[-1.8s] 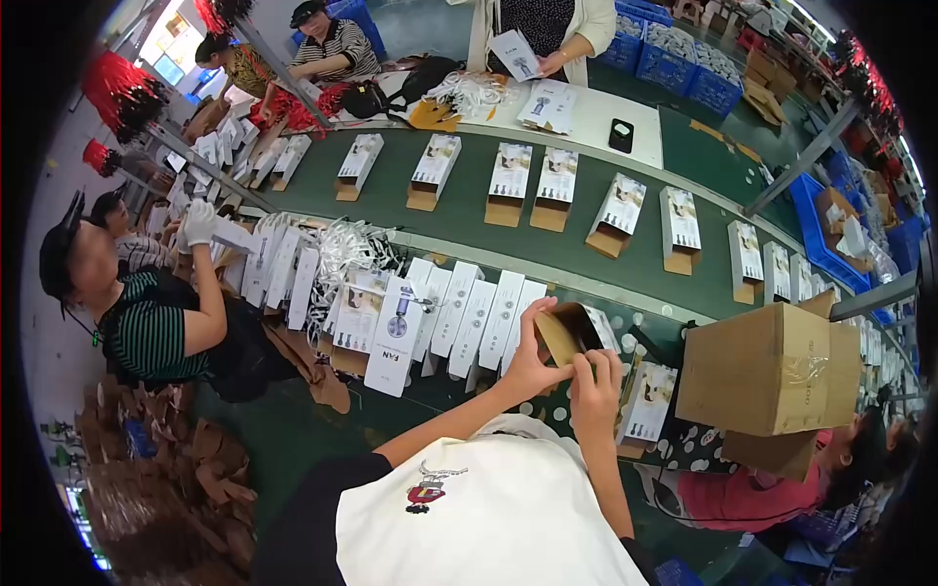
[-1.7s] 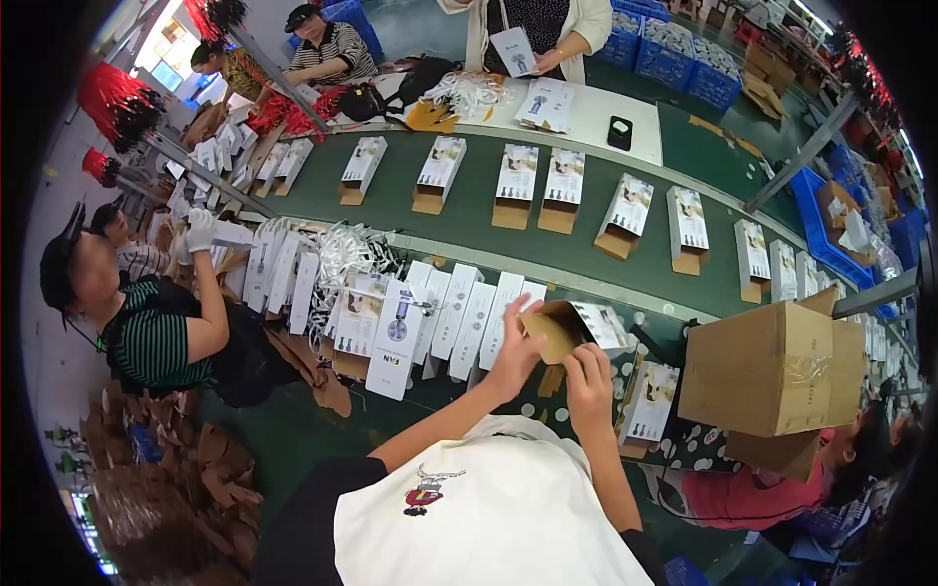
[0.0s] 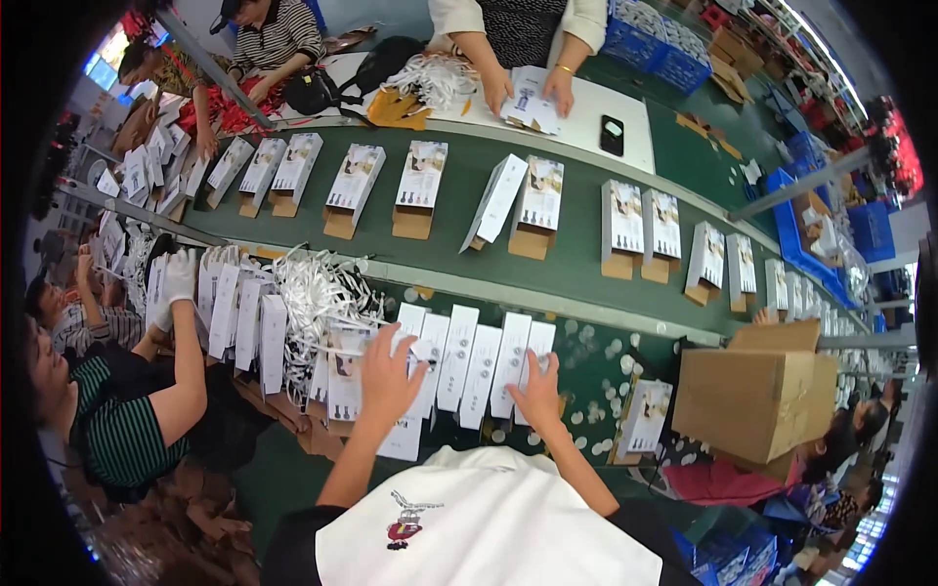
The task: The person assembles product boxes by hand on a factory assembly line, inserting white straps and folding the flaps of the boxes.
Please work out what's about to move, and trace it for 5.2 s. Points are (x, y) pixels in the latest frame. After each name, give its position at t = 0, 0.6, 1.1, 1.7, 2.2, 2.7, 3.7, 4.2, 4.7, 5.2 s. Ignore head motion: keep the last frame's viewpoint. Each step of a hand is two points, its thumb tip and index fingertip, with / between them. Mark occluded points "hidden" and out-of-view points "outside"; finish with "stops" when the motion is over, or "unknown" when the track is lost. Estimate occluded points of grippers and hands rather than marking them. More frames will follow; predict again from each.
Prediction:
white printed fan box: (536, 366) (526, 371) (564, 401) (544, 402) (476, 463) (476, 463) (512, 411) (515, 399) (511, 383) (374, 273)
white strap: hidden hidden (396, 367) (255, 309) (223, 349) (473, 460) (573, 400) (507, 401) hidden hidden
left hand: (422, 367)/(411, 340) (419, 405)/(403, 373) (402, 396)/(376, 360) (248, 303)/(245, 303) (114, 266)/(149, 225) (422, 361)/(438, 305) (506, 402)/(503, 403) (526, 396)/(530, 375) (497, 412)/(499, 357) (372, 293)/(354, 273)
right hand: (514, 388)/(533, 353) (496, 405)/(526, 363) (566, 411)/(588, 397) (519, 382)/(520, 378) (259, 397)/(258, 353) (482, 452)/(469, 430) (656, 473)/(639, 443) (497, 450)/(502, 436) (524, 387)/(543, 373) (368, 343)/(374, 336)

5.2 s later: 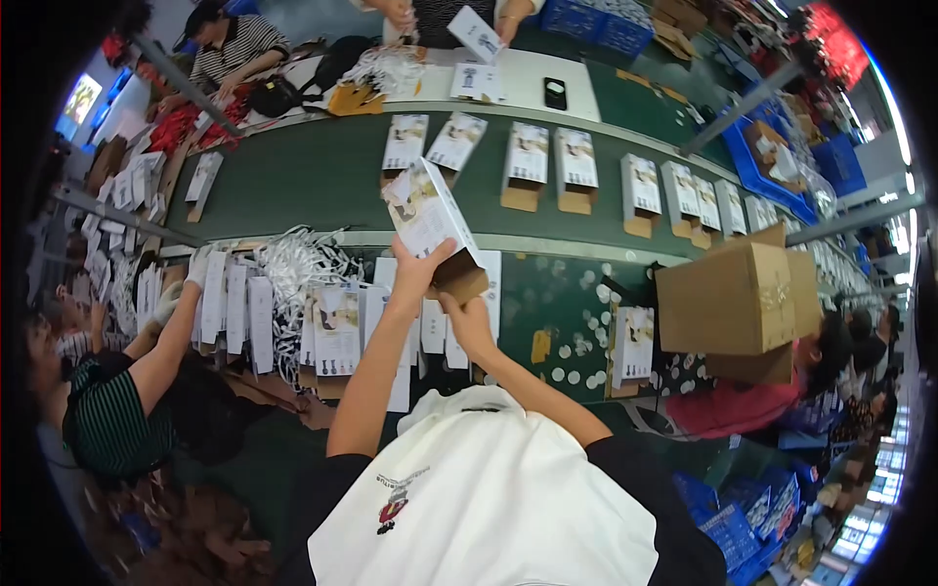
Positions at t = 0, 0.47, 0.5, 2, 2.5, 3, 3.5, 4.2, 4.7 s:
white printed fan box: (434, 227) (740, 207) stops
white printed fan box: (490, 289) (490, 289) (490, 289) (490, 289) (490, 289) (490, 289) (490, 289) (563, 348) (566, 354)
white strap: hidden hidden hidden (239, 231) (498, 281) (560, 330) (552, 400) (613, 308) (598, 355)
left hand: (448, 239)/(410, 231) (331, 188)/(315, 184) (330, 200)/(315, 193) (134, 215)/(149, 211) (425, 317)/(390, 240) (514, 360)/(509, 364) (495, 358)/(489, 357) (566, 335)/(570, 333) (564, 369)/(572, 349)
right hand: (447, 297)/(447, 291) (484, 332)/(478, 329) (490, 334)/(484, 331) (283, 220)/(301, 229) (360, 315)/(375, 313) (650, 355)/(626, 357) (572, 422)/(568, 424) (689, 339)/(679, 343) (619, 356)/(623, 351)

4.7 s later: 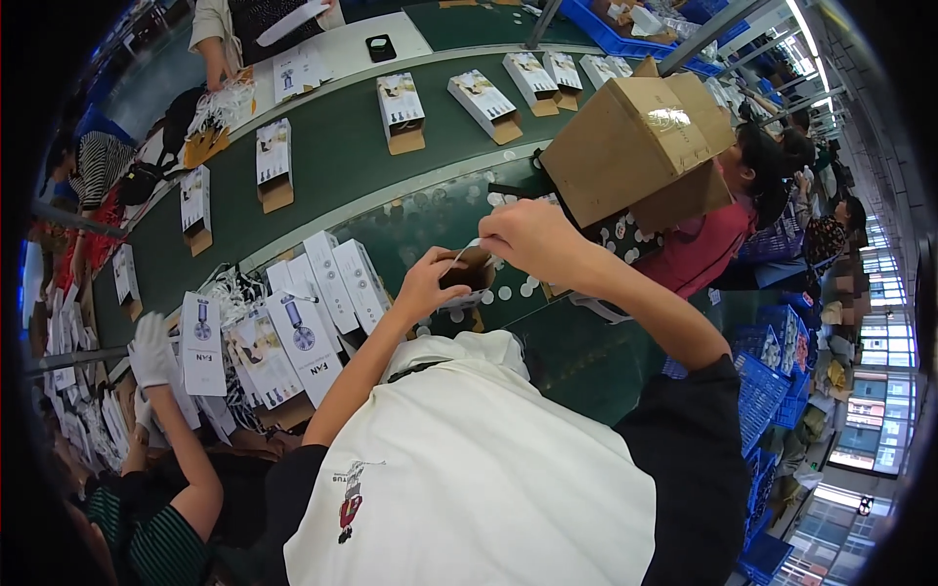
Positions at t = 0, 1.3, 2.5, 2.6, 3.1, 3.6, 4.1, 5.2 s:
white printed fan box: (466, 275) (464, 282) (386, 177) (396, 178) (434, 160) (384, 157) (262, 132) (441, 55)
white strap: (467, 251) (463, 275) hidden hidden hidden hidden hidden hidden
left hand: (466, 290)/(464, 266) (459, 294)/(459, 276) (368, 230)/(354, 228) (373, 234)/(366, 227) (395, 235)/(391, 230) (360, 220)/(351, 215) (275, 225)/(262, 212) (241, 293)/(236, 299)
right hand: (491, 240)/(495, 234) (509, 264)/(504, 218) (417, 234)/(396, 193) (422, 236)/(398, 196) (463, 270)/(457, 229) (459, 304)/(451, 288) (474, 304)/(469, 291) (496, 283)/(493, 270)

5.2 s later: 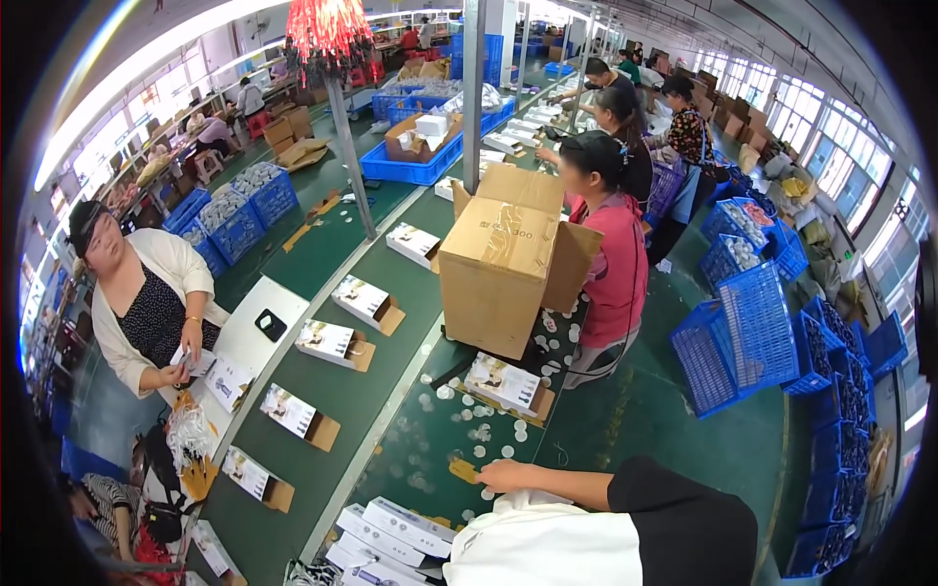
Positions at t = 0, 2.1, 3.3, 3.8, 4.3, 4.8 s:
white printed fan box: (507, 387) (477, 396) (442, 558) stops
white strap: hidden hidden outside hidden hidden (432, 561)
left hand: outside outside (185, 543)/(190, 527) (284, 556)/(288, 557) (398, 526)/(391, 503) (410, 577)/(409, 573)
right hand: (491, 492)/(482, 483) (494, 412)/(475, 386) (398, 556)/(364, 533) (336, 535)/(345, 546) (408, 541)/(416, 534) (421, 542)/(419, 540)

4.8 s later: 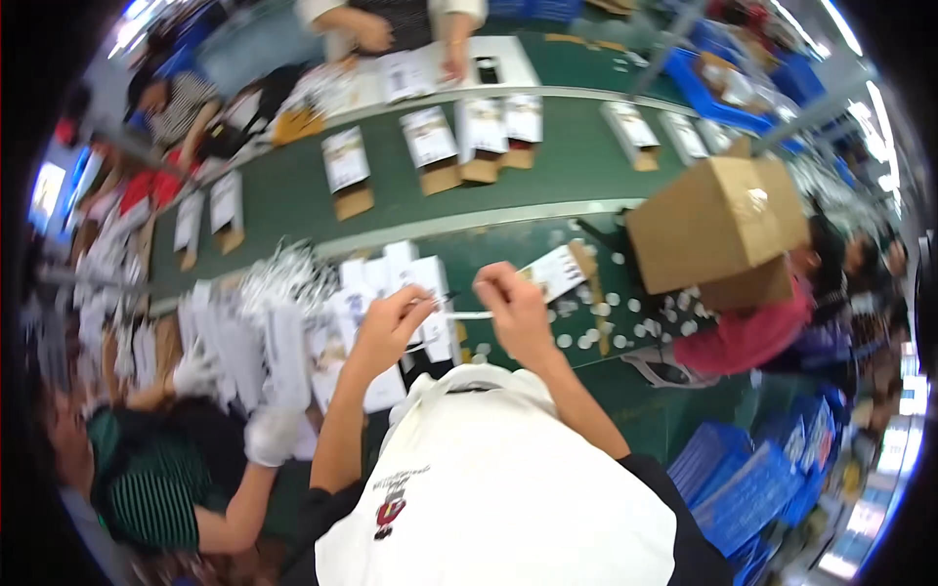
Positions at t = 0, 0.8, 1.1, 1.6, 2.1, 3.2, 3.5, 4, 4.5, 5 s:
white strap: (462, 314) (406, 336) (414, 326) (425, 325) (433, 331) (327, 216) (386, 222) (522, 173) (558, 175) (557, 226)
left hand: (427, 309)/(426, 307) (395, 297)/(401, 300) (402, 293)/(413, 297) (416, 301)/(418, 297) (427, 309)/(425, 300) (207, 241)/(211, 230) (388, 117)/(405, 104) (513, 60)/(561, 66) outside/(566, 14) (597, 150)/(602, 117)
right hand: (476, 287)/(476, 284) (422, 307)/(421, 308) (438, 294)/(439, 289) (436, 298)/(433, 298) (440, 310)/(442, 305) (468, 170)/(468, 140) (378, 213)/(362, 191) (543, 275)/(542, 299) (560, 290)/(551, 307) (582, 310)/(578, 319)

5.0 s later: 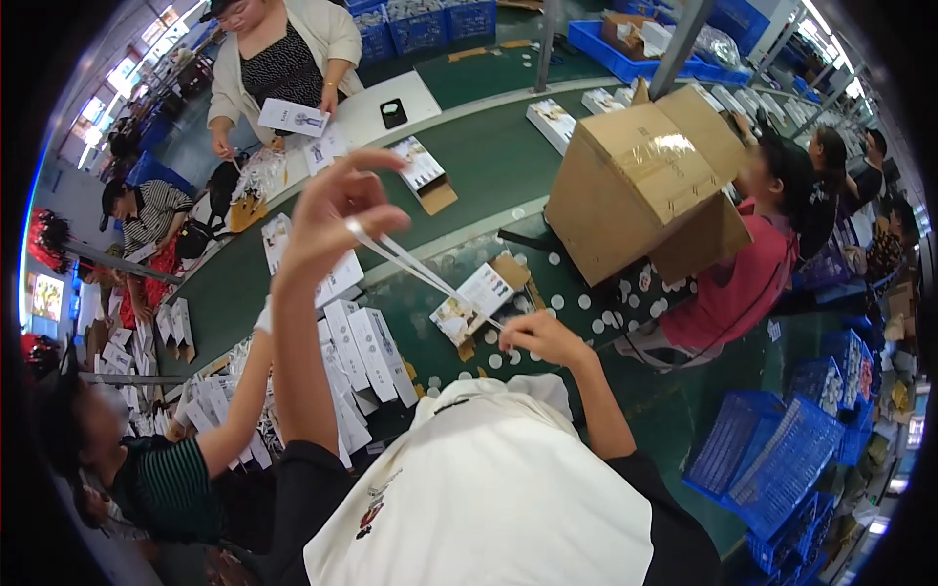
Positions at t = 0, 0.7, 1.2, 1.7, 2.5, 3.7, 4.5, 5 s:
white printed fan box: (478, 300) (488, 291) (496, 284) (508, 277) (463, 291) (448, 172) stops
white printed fan box: (377, 355) (377, 355) (377, 355) (377, 355) (377, 355) (384, 373) (435, 287) (445, 322)
white strap: (425, 274) (528, 294) (547, 290) (526, 250) (567, 276) hidden (530, 322) (399, 276)
left hand: (392, 205)/(395, 167) (518, 290)/(547, 266) (481, 320)/(475, 270) (498, 327)/(473, 261) (458, 331)/(427, 279) (369, 395)/(402, 377) (407, 323)/(407, 287) (444, 354)/(427, 314)
right hand: (507, 339)/(508, 348) (506, 339)/(500, 318) (543, 204)/(542, 218) (505, 151)/(513, 191) (580, 200)/(572, 238) (543, 338)/(549, 361) (513, 258)/(517, 292) (394, 285)/(402, 277)

